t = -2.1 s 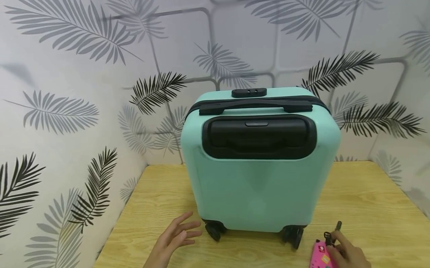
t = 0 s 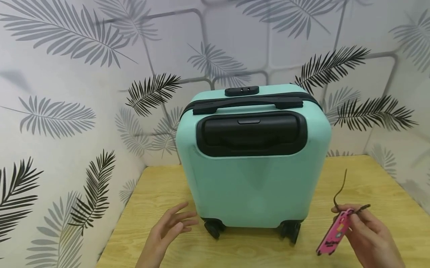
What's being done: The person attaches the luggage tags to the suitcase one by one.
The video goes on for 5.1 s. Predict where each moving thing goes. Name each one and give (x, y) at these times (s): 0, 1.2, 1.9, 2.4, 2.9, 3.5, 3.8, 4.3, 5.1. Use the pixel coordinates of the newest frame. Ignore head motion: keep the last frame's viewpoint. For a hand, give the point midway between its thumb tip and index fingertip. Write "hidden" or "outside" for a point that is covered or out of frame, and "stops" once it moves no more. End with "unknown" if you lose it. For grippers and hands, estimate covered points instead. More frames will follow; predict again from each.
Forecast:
pink luggage tag with black strap: (335, 233) (353, 223) (360, 215) (358, 215) (352, 210) (329, 192) (320, 185) (312, 172) (312, 154)
left hand: (188, 204) (187, 196) (192, 186) (201, 177) (217, 169) (229, 155) (236, 152) (249, 138) (254, 112)
right hand: (334, 204) (351, 190) (357, 180) (355, 177) (344, 167) (319, 151) (312, 144) (304, 135) (297, 118)

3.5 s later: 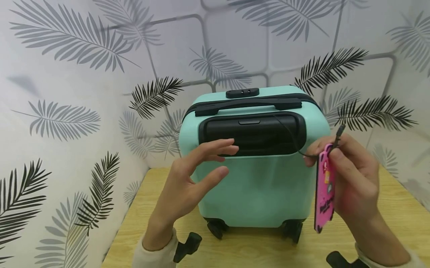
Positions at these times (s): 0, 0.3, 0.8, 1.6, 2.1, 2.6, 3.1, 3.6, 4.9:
pink luggage tag with black strap: (325, 187) (317, 180) (309, 167) (305, 150) (306, 137) (300, 123) (287, 127) (284, 132) (278, 134)
left hand: (230, 154) (237, 151) (249, 138) (254, 113) (263, 113) (258, 113) (255, 113) (254, 112) (251, 105)
right hand: (317, 150) (310, 143) (303, 135) (295, 119) (298, 107) (295, 95) (286, 99) (279, 105) (276, 108)

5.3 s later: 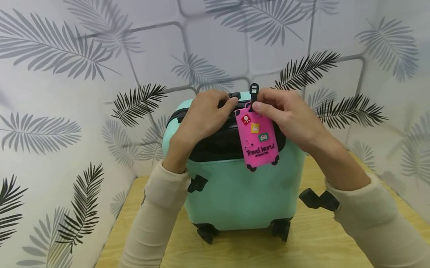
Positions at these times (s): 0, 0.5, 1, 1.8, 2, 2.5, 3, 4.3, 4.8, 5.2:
pink luggage tag with black strap: (257, 137) (255, 137) (252, 139) (253, 140) (253, 141) (246, 146) (246, 146) (240, 137) stops
left hand: (232, 110) (237, 100) (234, 102) (227, 97) (226, 96) (228, 94) (227, 101) (227, 95) stops
right hand: (253, 112) (248, 115) (245, 118) (242, 120) (241, 118) (239, 124) (237, 123) (232, 112) (233, 108) (230, 103)

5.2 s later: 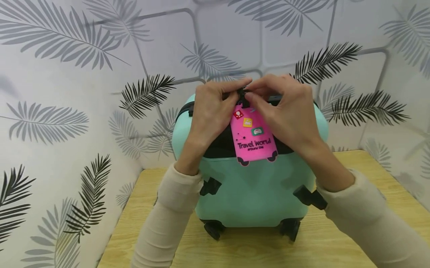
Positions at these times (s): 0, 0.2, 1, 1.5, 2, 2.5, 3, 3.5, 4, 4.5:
left hand: (241, 88) (241, 88) (244, 91) (243, 90) (241, 91) (245, 90) (246, 91) (248, 99) stops

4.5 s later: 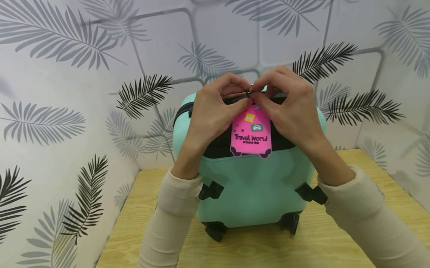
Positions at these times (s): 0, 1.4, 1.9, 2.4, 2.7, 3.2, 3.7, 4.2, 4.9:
pink luggage tag with black strap: (251, 130) (253, 126) (256, 125) stops

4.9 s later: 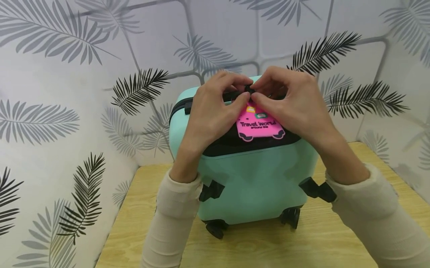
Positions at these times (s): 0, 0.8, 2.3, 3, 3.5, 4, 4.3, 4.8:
right hand: (251, 98) (253, 89) (246, 81) (245, 76) (241, 80) (244, 78) (247, 72) (244, 79)

